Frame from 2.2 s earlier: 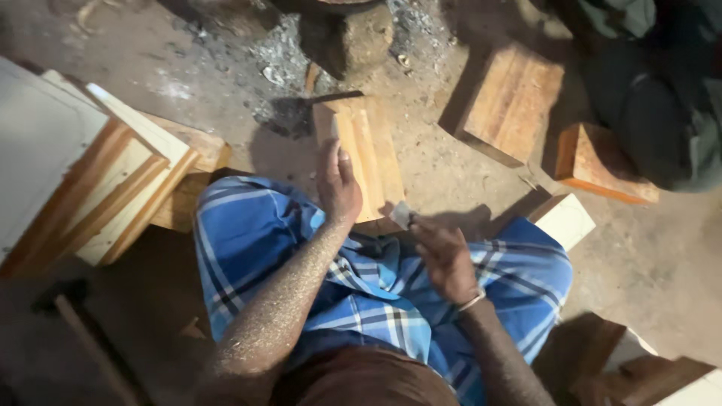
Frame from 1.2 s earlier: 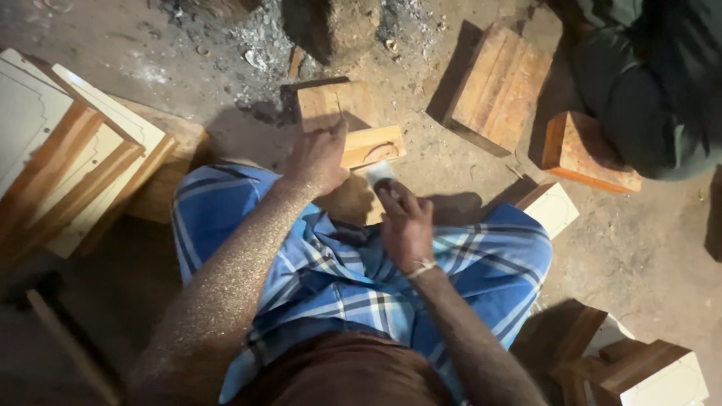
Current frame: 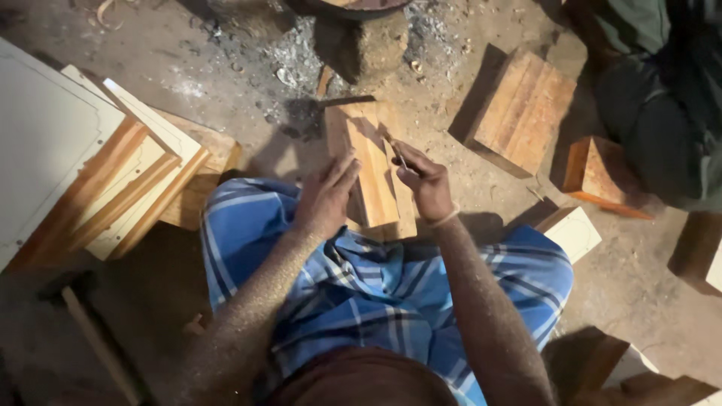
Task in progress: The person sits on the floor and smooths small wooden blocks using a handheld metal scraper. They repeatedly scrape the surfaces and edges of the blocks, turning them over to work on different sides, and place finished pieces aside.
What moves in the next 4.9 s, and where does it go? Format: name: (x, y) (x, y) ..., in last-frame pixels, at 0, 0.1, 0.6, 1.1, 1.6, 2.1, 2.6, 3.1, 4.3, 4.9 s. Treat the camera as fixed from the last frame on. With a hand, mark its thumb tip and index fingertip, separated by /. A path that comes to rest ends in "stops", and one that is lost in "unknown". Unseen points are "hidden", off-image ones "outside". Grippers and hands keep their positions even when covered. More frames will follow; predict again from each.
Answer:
wooden block with cream face: (371, 173) (371, 172) (374, 173) (390, 164) (391, 185) (396, 183) (394, 186) (357, 182) (381, 177) (371, 164)
metal scraper: (397, 155) (390, 129) (402, 180) (464, 229) (424, 190) (439, 155) (446, 220) (437, 34) (448, 95) (387, 119)
left hand: (344, 196)/(358, 164) (343, 198)/(358, 164) (342, 204)/(358, 169) (404, 162)/(349, 132) (390, 214)/(377, 158) (396, 214)/(371, 151) (391, 223)/(362, 158) (369, 205)/(337, 169) (379, 214)/(349, 149) (375, 204)/(350, 136)
right hand: (399, 171)/(398, 147) (399, 157)/(395, 138) (424, 211)/(407, 188) (462, 256)/(466, 232) (435, 214)/(433, 189) (454, 189)/(437, 166) (480, 261)/(454, 234) (439, 69)/(445, 40) (459, 117)/(446, 99) (423, 158)/(396, 135)

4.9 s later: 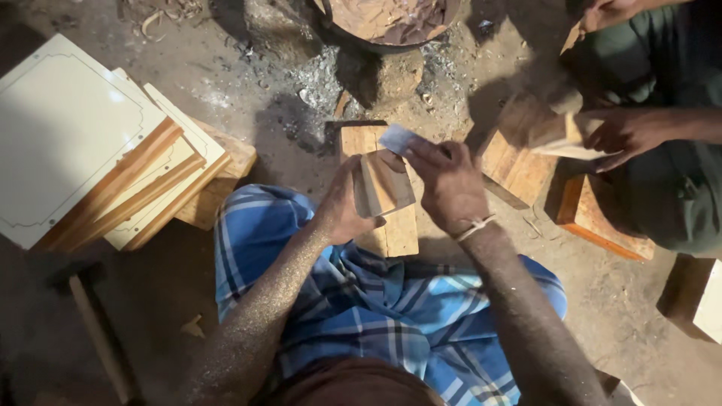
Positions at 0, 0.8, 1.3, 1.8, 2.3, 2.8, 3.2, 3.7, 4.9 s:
wooden block with cream face: (382, 184) (379, 160) (385, 188) (381, 187) (386, 186) (389, 190) (389, 190) (425, 186) (400, 190)
metal scraper: (403, 143) (448, 220) (419, 156) (407, 243) (453, 234) (422, 147) (410, 254) (416, 37) (426, 155)
left hand: (383, 222)/(365, 157) (399, 169)/(373, 125) (384, 168)/(373, 150) (381, 169)/(370, 153) (389, 206)/(414, 190) (355, 214)/(377, 175) (377, 180)/(362, 148) (421, 219)/(386, 157) (398, 226)/(381, 157)
right hand: (433, 182)/(410, 159) (448, 242)/(449, 217) (418, 181)/(417, 163) (423, 272)/(411, 251) (445, 263)/(454, 230) (426, 176)/(421, 157) (425, 277)/(422, 254) (420, 49)/(415, 41) (452, 197)/(433, 173)

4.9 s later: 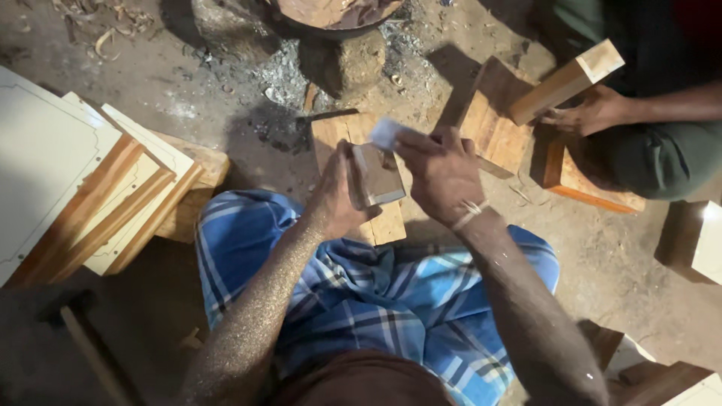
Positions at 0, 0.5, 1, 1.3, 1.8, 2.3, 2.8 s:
wooden block with cream face: (375, 176) (360, 218) (380, 198) (375, 191) (379, 193) (351, 212) (540, 378)
metal scraper: (391, 136) (453, 217) (448, 211) (410, 194) (397, 171) (460, 249) outside
left hand: (378, 212)/(351, 145) (354, 250)/(336, 172) (379, 238)/(349, 170) (385, 228)/(351, 163) (391, 234)/(358, 165) (359, 237)/(340, 185) (492, 332)/(497, 333)
right hand: (423, 175)/(401, 153) (462, 251)/(460, 230) (454, 240)/(453, 212) (422, 226)/(419, 203) (430, 218)/(407, 191) (457, 279)/(459, 255) outside

